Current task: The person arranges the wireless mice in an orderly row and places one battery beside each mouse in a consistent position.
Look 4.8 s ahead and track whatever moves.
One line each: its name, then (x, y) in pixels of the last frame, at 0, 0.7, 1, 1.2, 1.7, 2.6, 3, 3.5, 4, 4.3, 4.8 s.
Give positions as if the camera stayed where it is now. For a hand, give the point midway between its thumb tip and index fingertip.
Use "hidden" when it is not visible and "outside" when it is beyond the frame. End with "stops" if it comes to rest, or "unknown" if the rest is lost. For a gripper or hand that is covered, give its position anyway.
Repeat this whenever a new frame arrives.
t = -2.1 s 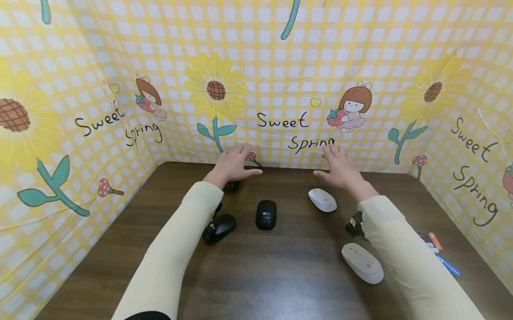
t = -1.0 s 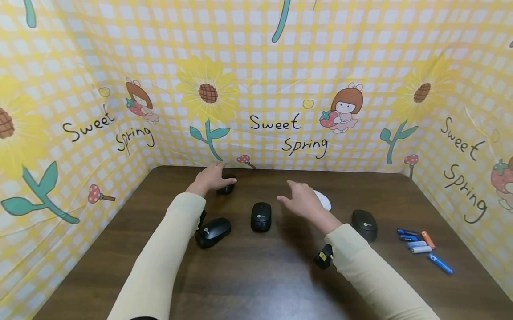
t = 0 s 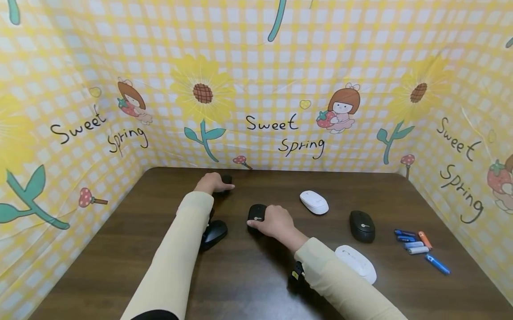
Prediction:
black wireless mouse: (256, 218) (256, 218) (256, 218) (257, 217) (259, 217) (270, 201) (274, 193) stops
right hand: (249, 220) (246, 221) (247, 221) (247, 221) (250, 220) (261, 205) (264, 196) (267, 194) (265, 198) (264, 197) (265, 193)

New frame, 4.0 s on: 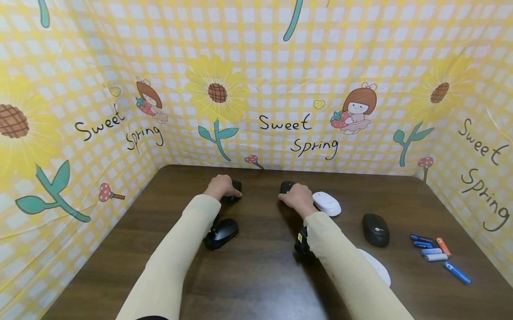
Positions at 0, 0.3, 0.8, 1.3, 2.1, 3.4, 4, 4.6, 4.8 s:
right hand: (276, 198) (276, 197) (277, 193) (278, 192) (276, 193) (284, 189) (302, 193) (317, 201) (319, 205)

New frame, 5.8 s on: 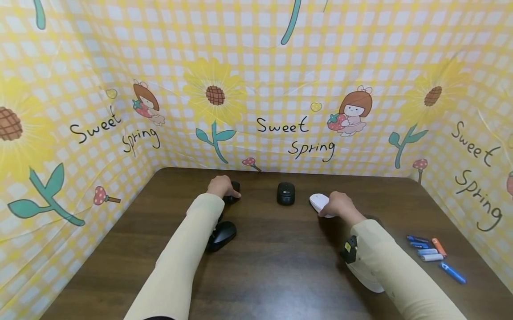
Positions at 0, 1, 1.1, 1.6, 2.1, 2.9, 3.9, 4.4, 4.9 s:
white wireless mouse: (323, 205) (336, 195) (338, 195) (341, 196) stops
left hand: (226, 190) (226, 190) (226, 190) (226, 190) (226, 190) (227, 189) (224, 188) (214, 191) (205, 194)
right hand: (315, 210) (327, 198) (328, 199) (331, 200) stops

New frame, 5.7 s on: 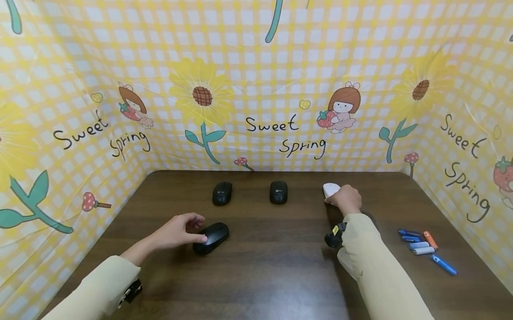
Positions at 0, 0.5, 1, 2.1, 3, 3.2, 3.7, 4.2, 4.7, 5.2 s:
black wireless mouse: (212, 238) (210, 238) (210, 238) (209, 229) (209, 222) stops
left hand: (199, 228) (201, 237) (201, 238) (200, 230) (201, 225) stops

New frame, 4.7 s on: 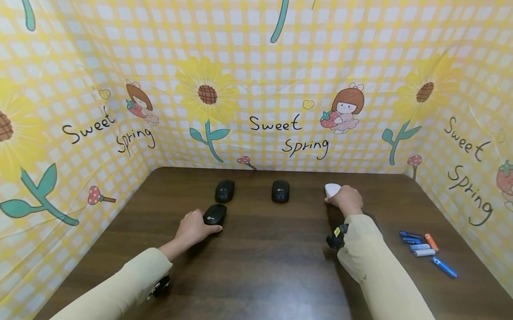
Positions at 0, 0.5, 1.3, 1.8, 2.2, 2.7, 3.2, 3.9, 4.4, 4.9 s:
white wireless mouse: (347, 262) (347, 262) (347, 262) (347, 262) (347, 262) (347, 262) (347, 262) (354, 264) (352, 264) (347, 245)
right hand: (324, 197) (324, 194) (334, 193) (339, 199) (343, 205) (349, 221) (346, 248) (344, 266) (346, 268) (341, 249)

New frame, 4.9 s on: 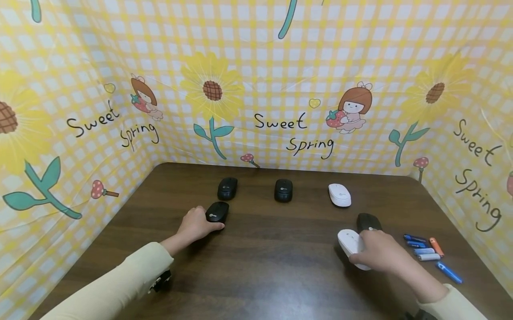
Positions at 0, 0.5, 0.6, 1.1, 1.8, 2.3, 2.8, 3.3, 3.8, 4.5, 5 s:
white wireless mouse: (354, 249) (335, 230) (329, 226) (303, 220) (289, 218) (283, 219) stops
right hand: (345, 250) (325, 233) (320, 230) (292, 221) (276, 217) (270, 220) (267, 218) (267, 219) (267, 219) (269, 217) (283, 214)

